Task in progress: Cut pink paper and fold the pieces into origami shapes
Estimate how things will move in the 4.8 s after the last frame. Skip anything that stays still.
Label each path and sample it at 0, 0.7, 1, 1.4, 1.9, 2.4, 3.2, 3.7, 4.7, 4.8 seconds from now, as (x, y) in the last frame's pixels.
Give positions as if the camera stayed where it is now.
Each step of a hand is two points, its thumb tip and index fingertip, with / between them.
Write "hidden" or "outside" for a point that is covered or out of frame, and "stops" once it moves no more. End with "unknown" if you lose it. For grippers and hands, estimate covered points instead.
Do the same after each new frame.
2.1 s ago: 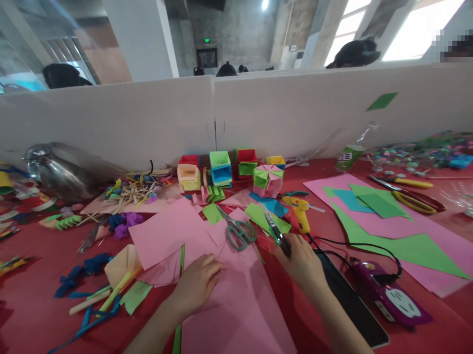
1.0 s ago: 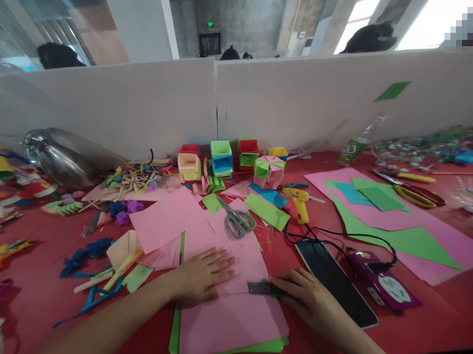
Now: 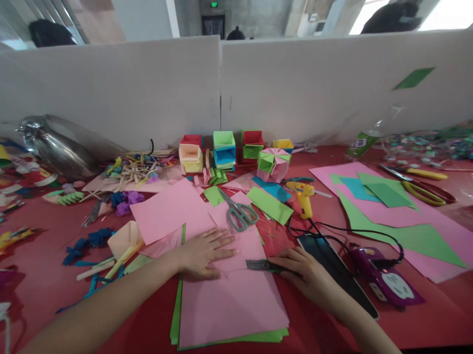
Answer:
green and black utility knife: (265, 265) (265, 267) (265, 270) (264, 273) (259, 276) (257, 277) (236, 279) (219, 281) (276, 238) (276, 238)
folded pink paper sheet: (235, 249) (235, 249) (235, 249) (235, 249) (235, 249) (235, 249) (235, 249) (235, 249) (215, 250) (215, 250)
right hand: (281, 269)/(266, 260) (279, 270)/(264, 261) (279, 273)/(265, 264) (278, 276)/(263, 265) (276, 282)/(261, 270) (278, 286)/(261, 274) (254, 289)/(240, 276) (239, 288)/(225, 278) (237, 252)/(233, 242) (238, 254)/(235, 249)

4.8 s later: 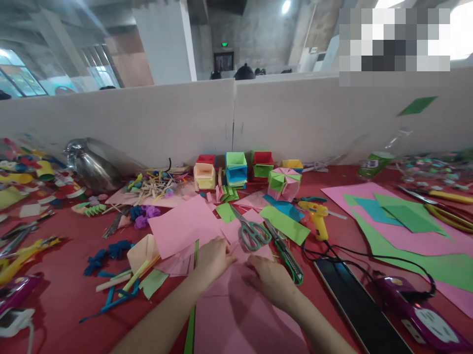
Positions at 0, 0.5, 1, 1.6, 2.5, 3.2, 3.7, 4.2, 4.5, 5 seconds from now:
folded pink paper sheet: (229, 269) (225, 280) (238, 194) (267, 183) (226, 200) (237, 258) (230, 279) (239, 284) (242, 278) (245, 276)
left hand: (232, 255)/(228, 249) (228, 259)/(222, 263) (234, 203)/(233, 209) (221, 204)/(222, 210) (232, 211)/(239, 204) (221, 273)/(221, 241) (220, 310)/(220, 277) (217, 279)/(213, 267) (244, 308)/(252, 295) (246, 307)/(252, 292)
right hand: (251, 276)/(248, 270) (271, 228)/(268, 219) (248, 194)/(254, 207) (279, 181)/(274, 192) (234, 228)/(234, 223) (262, 243)/(251, 241) unknown

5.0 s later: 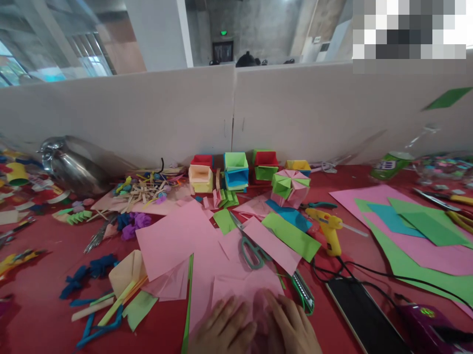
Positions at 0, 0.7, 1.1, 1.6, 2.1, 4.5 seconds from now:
folded pink paper sheet: (246, 298) (247, 298) (247, 298) (247, 298) (247, 299) (248, 309)
left hand: (247, 343)/(254, 323) (249, 337)/(253, 314) (248, 337)/(253, 313) (247, 333)/(258, 317) (243, 336)/(258, 318) (218, 351)/(223, 311)
right hand: (272, 318)/(264, 295) (270, 309)/(263, 287) (269, 308)/(263, 286) (269, 316)/(265, 294) (268, 315)/(264, 292) unknown

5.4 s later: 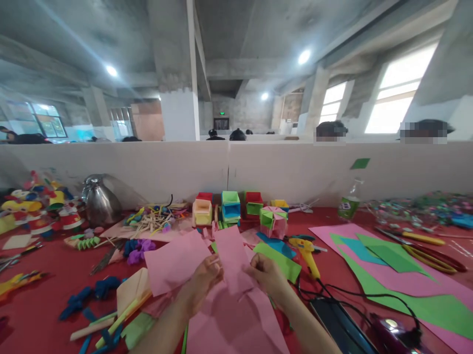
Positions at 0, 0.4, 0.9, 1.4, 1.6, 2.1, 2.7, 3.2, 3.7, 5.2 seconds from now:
folded pink paper sheet: (234, 260) (232, 281) (236, 287) (240, 308) (255, 296) (221, 286) (229, 280) (229, 287) (230, 285) (226, 296)
left hand: (216, 259)/(222, 256) (225, 273)/(222, 292) (234, 280)/(220, 297) (233, 298)/(217, 316) (214, 295)/(213, 309) unknown
right hand: (242, 266)/(253, 273) (238, 273)/(243, 284) (239, 273)/(237, 269) (248, 270)/(249, 280) (260, 262)/(263, 271) (232, 319)/(219, 286) (240, 290)/(241, 297) (240, 289)/(249, 306) (239, 291)/(242, 282) (239, 299)/(227, 286)

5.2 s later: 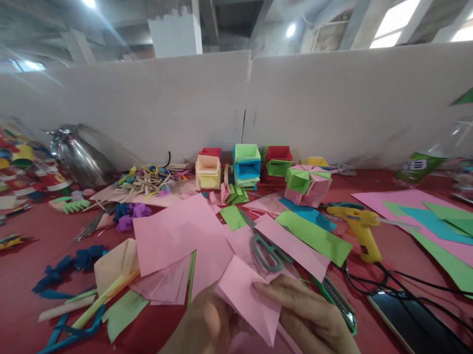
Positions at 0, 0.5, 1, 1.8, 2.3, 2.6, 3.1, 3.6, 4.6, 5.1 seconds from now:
folded pink paper sheet: (249, 298) (245, 308) (244, 317) (243, 320) (250, 337) (257, 337) (260, 337) (262, 339) (258, 305) (263, 304)
left hand: (223, 278)/(252, 280) (254, 313)/(266, 298) (259, 321)/(267, 318) (256, 335)/(264, 318) outside/(271, 338) (268, 345)/outside (266, 330)/outside unknown
right hand: (271, 302)/(250, 284) (260, 311)/(252, 291) (258, 309)/(249, 306) (265, 319)/(260, 311) (260, 350)/(257, 329) (262, 320)/(262, 338) (260, 312)/(264, 330) (261, 312)/(265, 332) (270, 290)/(256, 265) (264, 292)/(255, 274)

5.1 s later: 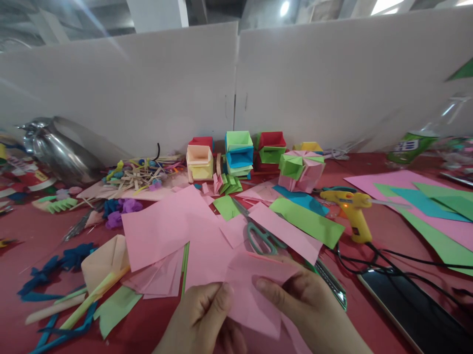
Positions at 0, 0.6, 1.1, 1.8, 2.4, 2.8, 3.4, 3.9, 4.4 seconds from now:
folded pink paper sheet: (255, 291) (243, 277) (242, 275) (238, 272) (242, 306) (240, 292) (241, 285) (245, 294) (245, 295)
left hand: (238, 279)/(239, 322) (249, 293)/(237, 322) (254, 297)/(243, 323) (238, 276)/(245, 307) (228, 272)/(234, 290) (236, 280)/(249, 280) (246, 295)/(243, 313) (232, 301)/(243, 293) (237, 303)/(241, 308)
right hand: (256, 280)/(248, 262) (251, 290)/(248, 270) (245, 301)/(242, 275) (250, 300)/(240, 282) (262, 290)/(242, 284) (269, 285)/(243, 281) (258, 278)/(254, 282) (252, 293)/(244, 281) (254, 290)/(250, 292)

